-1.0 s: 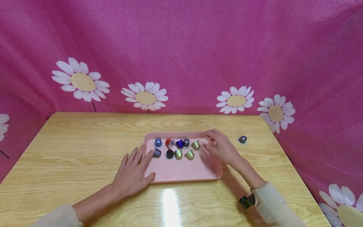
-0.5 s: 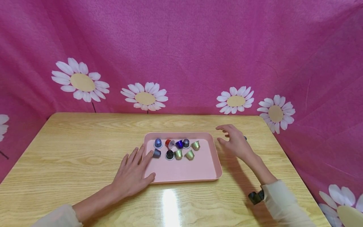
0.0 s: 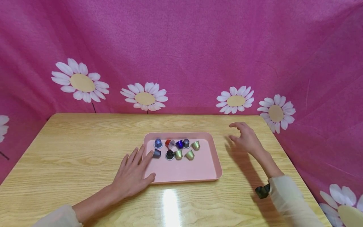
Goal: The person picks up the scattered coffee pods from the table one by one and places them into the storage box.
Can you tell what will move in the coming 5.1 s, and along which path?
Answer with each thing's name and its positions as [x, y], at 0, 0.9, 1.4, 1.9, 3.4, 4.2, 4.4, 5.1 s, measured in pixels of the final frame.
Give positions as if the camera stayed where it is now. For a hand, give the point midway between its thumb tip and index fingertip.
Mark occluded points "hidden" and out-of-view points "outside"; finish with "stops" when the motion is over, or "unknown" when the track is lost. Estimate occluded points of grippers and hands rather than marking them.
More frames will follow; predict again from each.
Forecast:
dark gray coffee pod: [243, 139] [243, 139] [242, 138] [242, 139] [218, 138] [205, 148] [203, 151] [201, 153]
right hand: [230, 130] [237, 136] [238, 138] [240, 138] [217, 138] [205, 148] [203, 150] [201, 153]

